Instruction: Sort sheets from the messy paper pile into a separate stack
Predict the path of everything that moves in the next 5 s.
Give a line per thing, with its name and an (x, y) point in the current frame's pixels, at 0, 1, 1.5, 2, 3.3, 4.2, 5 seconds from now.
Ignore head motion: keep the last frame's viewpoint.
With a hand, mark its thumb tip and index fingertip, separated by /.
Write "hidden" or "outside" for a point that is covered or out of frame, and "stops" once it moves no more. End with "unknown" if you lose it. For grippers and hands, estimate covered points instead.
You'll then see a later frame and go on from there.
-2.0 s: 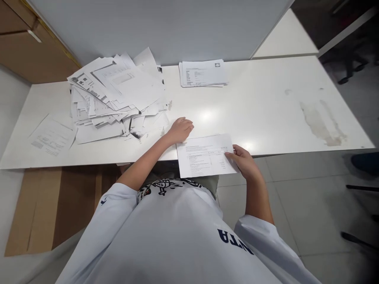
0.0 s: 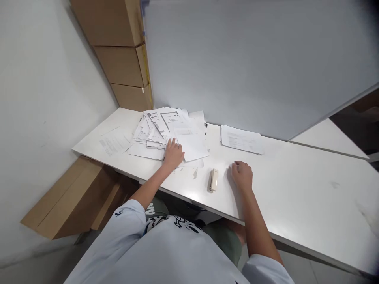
mostly blank sheets with small table: (188, 139) (173, 159) (188, 178) (181, 184) (226, 222) (239, 215) (237, 210)
left hand: (184, 152)/(182, 146) (172, 171)/(172, 176) (168, 194)/(171, 197) (159, 174)/(161, 168) (199, 205)/(193, 184) (226, 171)/(236, 171) (222, 173)/(232, 173)
right hand: (233, 164)/(231, 162) (201, 174)/(202, 167) (193, 190)/(192, 189) (192, 189)/(194, 185) (245, 235)/(249, 223) (259, 232)/(265, 222) (258, 229)/(266, 221)

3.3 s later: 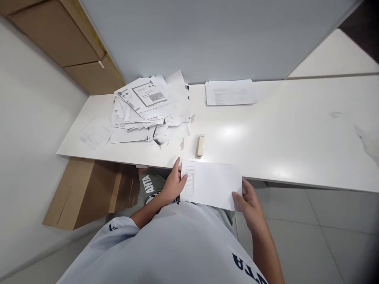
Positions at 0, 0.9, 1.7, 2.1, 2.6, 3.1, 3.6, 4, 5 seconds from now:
mostly blank sheets with small table: (211, 185) (225, 174) (223, 169) (224, 170) (266, 123) (223, 93) (222, 97) stops
certificate sheets with large QR code: (149, 94) (149, 94) (149, 94) (149, 94) (149, 94) (149, 94) (149, 97) (161, 106) (239, 162)
cream stapler: (201, 146) hidden hidden hidden (195, 155) (190, 156) stops
left hand: (188, 175)/(180, 158) (210, 136)/(221, 133) (208, 138)/(218, 135) (213, 135)/(223, 135) (198, 149)/(203, 147) (197, 152)/(202, 149) (155, 117)/(149, 106) (152, 120)/(156, 118) (200, 158)/(211, 154)
right hand: (234, 190)/(239, 178) (247, 184)/(255, 173) (245, 182)/(255, 172) (246, 182)/(255, 172) (290, 135)/(311, 124) (249, 97)/(250, 96) (241, 127)/(233, 133) (237, 129)/(231, 134) (263, 161)/(252, 148)

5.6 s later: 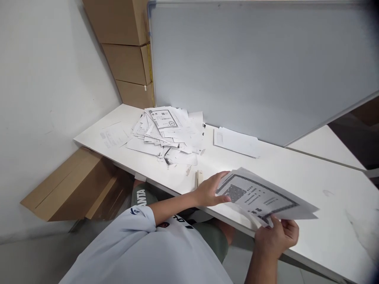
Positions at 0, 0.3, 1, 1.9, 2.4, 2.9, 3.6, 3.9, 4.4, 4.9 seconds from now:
certificate sheets with large QR code: (261, 197) (261, 206) (254, 212) (216, 224) (229, 221) (226, 218) (221, 213) (224, 213) (224, 211) (224, 208)
left hand: (236, 200)/(229, 171) (231, 196)/(232, 182) (220, 195)/(223, 188) (194, 172)/(197, 169) (209, 180)/(214, 170) (210, 176)/(214, 168) (211, 177)/(215, 168) (209, 178)/(215, 170) (218, 172)/(220, 170) (219, 172)/(225, 171)
right hand: (272, 214)/(283, 219) (267, 211)/(277, 214) (263, 222)/(267, 222) (238, 227)/(236, 222) (253, 229)/(253, 224) (250, 229)/(250, 225) (245, 221)/(245, 218) (248, 226)/(247, 223) (246, 223)/(246, 219) (245, 219)/(244, 215)

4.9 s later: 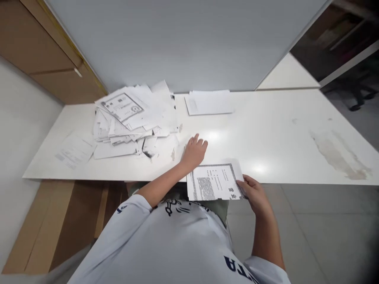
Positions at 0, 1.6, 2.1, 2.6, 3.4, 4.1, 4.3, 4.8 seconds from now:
certificate sheets with large QR code: (215, 181) (215, 108) (216, 108) (214, 105) (208, 105) stops
certificate sheets with round emblem: (123, 106) (123, 106) (122, 111) (121, 110) (118, 114) (127, 150) (136, 163) (157, 159)
left hand: (200, 147)/(206, 143) (166, 146)/(175, 136) (132, 124)/(123, 116) (129, 125)/(125, 119) (108, 128)/(110, 123) (140, 166)/(144, 156) (139, 179)/(145, 165) (140, 184)/(113, 172)
right hand: (236, 180)/(234, 176) (226, 144)/(228, 137) (222, 123)/(224, 120) (224, 114)/(227, 115) (129, 128)/(131, 114) (154, 167)/(145, 165) (158, 173)/(158, 157) (170, 168)/(175, 174)

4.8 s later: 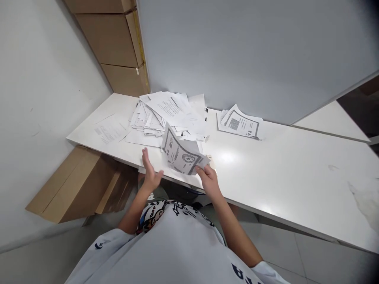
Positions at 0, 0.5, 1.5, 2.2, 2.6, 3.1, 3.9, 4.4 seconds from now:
certificate sheets with round emblem: (184, 155) (180, 155) (214, 184) (237, 199) (234, 196) (235, 193) (276, 144) (247, 122)
left hand: (164, 170)/(146, 152) (155, 148)/(153, 137) (168, 155)/(171, 150) (218, 159)/(224, 158) (222, 156)/(230, 155) (220, 157)/(230, 157) (197, 149)/(202, 150) (204, 155)/(208, 157)
right hand: (196, 165)/(197, 173) (199, 162)/(198, 157) (231, 188)/(228, 184) (258, 204)/(256, 198) (256, 201)/(254, 197) (257, 203)/(255, 199) (294, 151)/(294, 151) (231, 114)/(234, 107)

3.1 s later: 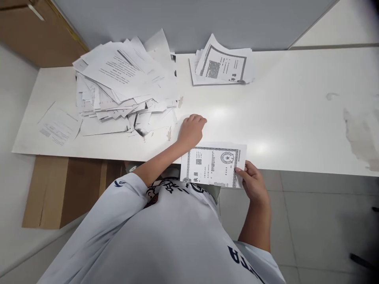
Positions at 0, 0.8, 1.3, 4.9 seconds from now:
certificate sheets with round emblem: (213, 166) (259, 94) (220, 63) (221, 76)
sheets with paragraphs of text: (118, 69) (118, 69) (118, 69) (160, 137)
left hand: (196, 128)/(207, 125) (167, 127)/(174, 126) (177, 131)/(182, 132) unknown
right hand: (237, 168)/(236, 162) (278, 99)/(279, 98) (203, 64)/(205, 50) (181, 149)/(182, 142)

